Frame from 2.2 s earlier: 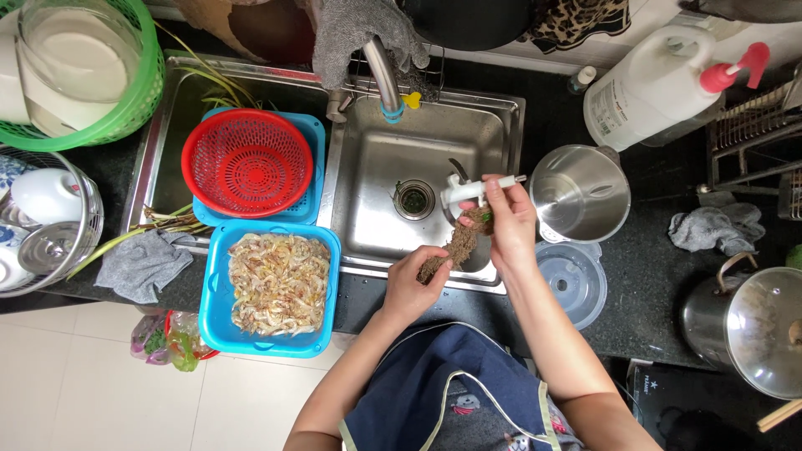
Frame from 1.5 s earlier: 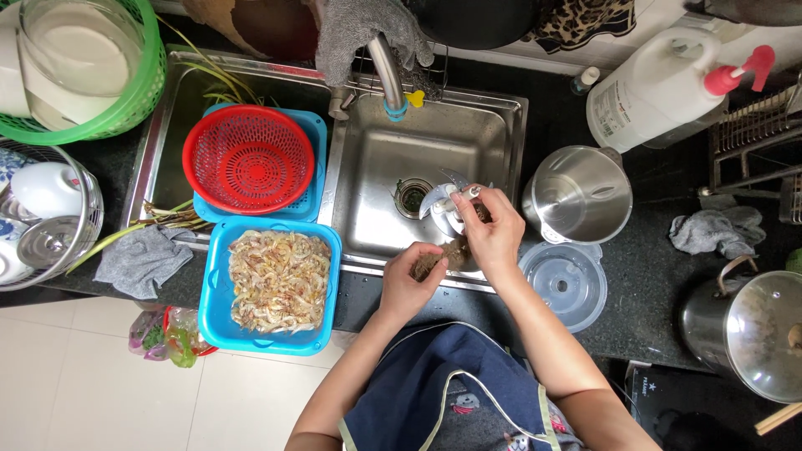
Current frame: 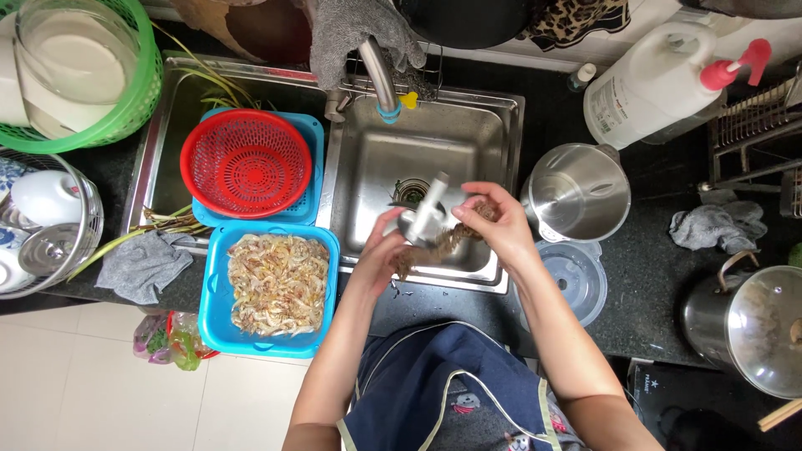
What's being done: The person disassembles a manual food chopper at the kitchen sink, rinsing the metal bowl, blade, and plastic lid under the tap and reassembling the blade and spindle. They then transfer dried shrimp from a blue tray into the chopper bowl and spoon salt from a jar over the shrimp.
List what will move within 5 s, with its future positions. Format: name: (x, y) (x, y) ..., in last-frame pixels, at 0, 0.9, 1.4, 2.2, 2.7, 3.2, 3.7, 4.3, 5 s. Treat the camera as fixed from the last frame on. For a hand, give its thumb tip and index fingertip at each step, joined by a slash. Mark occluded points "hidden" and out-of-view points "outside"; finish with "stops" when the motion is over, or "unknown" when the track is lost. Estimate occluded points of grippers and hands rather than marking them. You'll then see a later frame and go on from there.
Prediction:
white chopper spindle with steel blades: (425, 213) (426, 203) (430, 197) (428, 201) (429, 200) (419, 208) (412, 210) (430, 213) (431, 217)
brown mesh scrubbing cloth: (441, 244) (420, 258) (423, 238) (419, 244) (424, 240) (414, 249) (418, 258) (427, 258) (441, 253)
left hand: (409, 239)/(410, 211) (415, 233)/(403, 219) (418, 235)/(406, 215) (399, 227)/(409, 211) (415, 239)/(407, 213) (397, 222)/(395, 211) (395, 226)/(398, 217) (408, 228)/(410, 219) (418, 257)/(411, 213)
right hand: (458, 213)/(465, 189) (415, 237)/(406, 221) (437, 238)/(440, 212) (441, 240)/(434, 230) (434, 248)/(427, 222) (431, 257)/(430, 249) (434, 272)/(429, 265) (433, 245)/(434, 237) (438, 246)/(436, 236)

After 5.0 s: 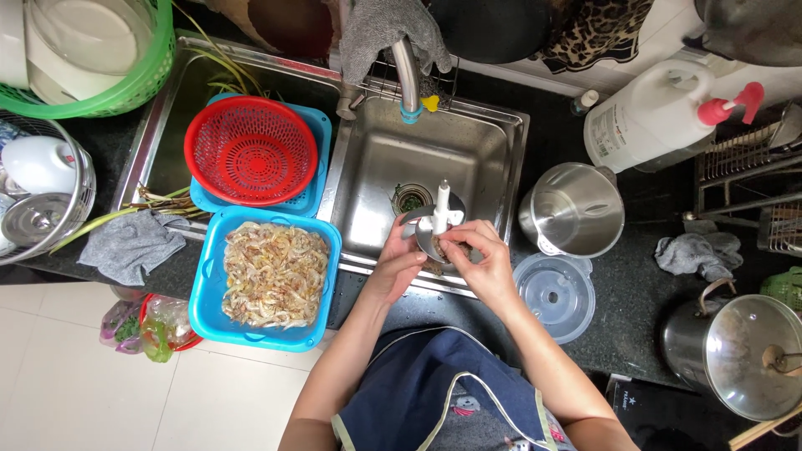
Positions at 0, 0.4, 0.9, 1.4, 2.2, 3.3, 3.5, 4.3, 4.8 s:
white chopper spindle with steel blades: (440, 218) (448, 231) (442, 233) (444, 234) (450, 229) (461, 223) (464, 222) (470, 218) (474, 222)
brown mesh scrubbing cloth: (446, 254) (448, 263) (451, 269) (449, 266) (445, 255) (449, 266) (448, 264) (451, 264) (465, 249)
left hand: (423, 256)/(419, 212) (425, 247)/(426, 213) (425, 251)/(420, 222) (425, 250)/(423, 229) (431, 248)/(429, 238) (439, 267)/(440, 265) (438, 267)/(438, 251) (437, 281)/(453, 273) (454, 285)/(467, 269)
right hand: (445, 247)/(444, 237) (439, 247)/(450, 215) (439, 255)/(440, 236) (437, 251)/(443, 230) (444, 239)/(449, 222) (465, 222)/(459, 213) (465, 221)/(461, 212) (472, 215)/(469, 207) (469, 220)/(472, 208)

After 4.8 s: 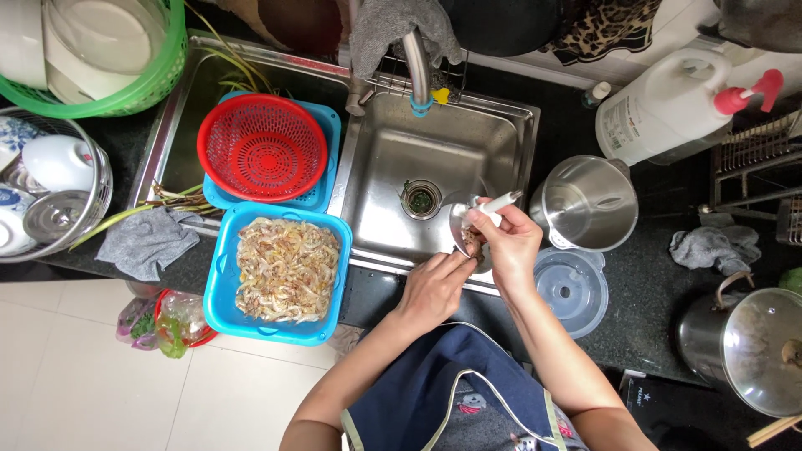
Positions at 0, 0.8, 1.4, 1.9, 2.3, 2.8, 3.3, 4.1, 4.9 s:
white chopper spindle with steel blades: (480, 215) (469, 213) (484, 194) (466, 112) (481, 168) (453, 189) (432, 157) (414, 158) (420, 182)
brown mesh scrubbing cloth: (471, 243) (456, 250) (424, 220) (400, 199) (421, 147) (448, 85) stops
metal tap handle: (360, 99) (360, 99) (360, 99) (360, 99) (364, 91) (369, 82) (369, 96) stops
left hand: (461, 279)/(474, 263) (448, 260)/(452, 245) (431, 259)/(446, 251) (397, 175)/(397, 164) (365, 64)/(366, 46) (363, 82)/(364, 68) (378, 114)/(377, 94) (398, 142)/(396, 134) (382, 113)/(385, 109)
right hand: (475, 214)/(478, 201) (465, 207)/(482, 205) (502, 178)/(481, 186) (464, 101)/(469, 100) (490, 157)/(488, 156) (456, 173)/(452, 176) (433, 141)/(434, 140) (406, 147)/(410, 137) (414, 173)/(417, 174)

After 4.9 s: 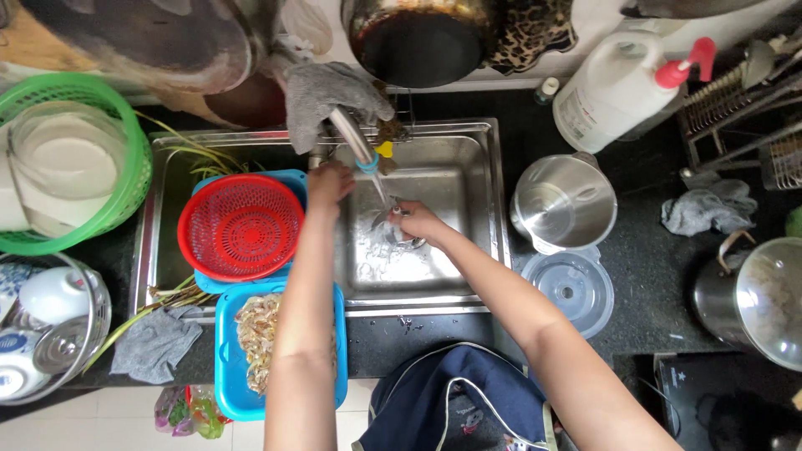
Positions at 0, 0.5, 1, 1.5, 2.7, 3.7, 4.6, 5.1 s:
white chopper spindle with steel blades: (395, 223) (434, 247) (452, 253) (589, 211) (576, 215) (566, 220) (497, 272) (451, 308)
stainless steel chopper bowl: (564, 203) (564, 203) (564, 203) (564, 203) (564, 205) (564, 202) (494, 204) (452, 285)
metal tap handle: (322, 160) (297, 140) (309, 150) (322, 159) stops
left hand: (341, 168)/(342, 163) (299, 135)/(304, 133) (299, 138)/(304, 132) (539, 241)/(506, 224) (548, 239)/(523, 221) (551, 234)/(529, 220) (469, 271)/(511, 254) (435, 337)/(395, 304)
right hand: (386, 216)/(390, 215) (428, 231)/(426, 238) (452, 240)/(447, 242) (612, 194)/(603, 191) (579, 210)/(583, 202) (571, 216)/(573, 205) (491, 241)/(496, 223) (444, 302)/(444, 291)

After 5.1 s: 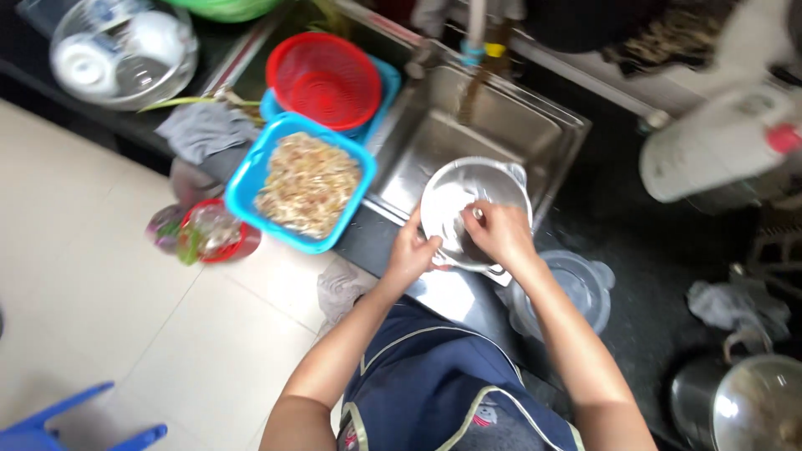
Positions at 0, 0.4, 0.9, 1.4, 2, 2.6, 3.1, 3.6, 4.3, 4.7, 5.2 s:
white chopper spindle with steel blades: (466, 220) (408, 261) (399, 274) (396, 272) (400, 265) (396, 258) (401, 256) (405, 256) hidden hidden hidden
stainless steel chopper bowl: (475, 213) (408, 263) (391, 274) (389, 265) (392, 263) (395, 258) (396, 257) (399, 255) stops
handful of small shrimp: hidden hidden hidden (318, 200) (327, 198) (311, 179) (306, 154) (392, 213) (379, 264) (377, 275) (383, 271)
left hand: (437, 239)/(422, 194) (387, 284)/(376, 245) (373, 292)/(363, 252) (375, 287)/(363, 249) (378, 282)/(365, 246) (378, 279)/(365, 243) (378, 278)/(367, 242) (379, 276)/(368, 239) (380, 280)/(365, 245) stops
right hand: (466, 209)/(469, 205) (427, 267)/(410, 242) (335, 244)/(283, 186) (336, 226)/(302, 203) (323, 213)/(316, 192) (305, 184)/(298, 166) (310, 162)/(298, 137) (403, 225)/(384, 197) (390, 253)/(383, 246) (361, 234)/(357, 225) (329, 237)/(295, 212)

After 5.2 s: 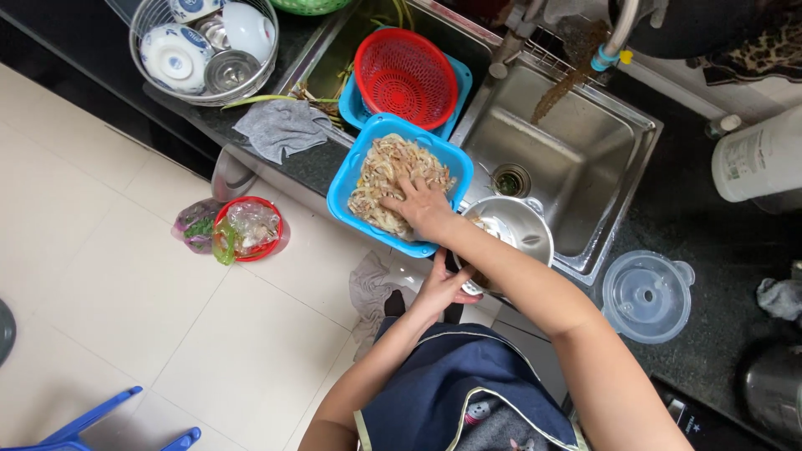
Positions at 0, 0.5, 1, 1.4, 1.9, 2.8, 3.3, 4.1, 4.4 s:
white chopper spindle with steel blades: hidden (494, 231) (494, 238) (494, 244) (498, 241) (496, 244) (497, 250) hidden hidden
handful of small shrimp: hidden (403, 197) (406, 180) (418, 155) (515, 150) (513, 238) (512, 240) (515, 226) (515, 226)
right hand: (412, 227)/(378, 201) (412, 209)/(390, 202) (410, 194)/(398, 167) (417, 168)/(403, 140) (523, 172)/(501, 136) (530, 237)/(518, 218) (534, 195)/(518, 192) (388, 200)/(370, 153) (392, 199)/(371, 159)

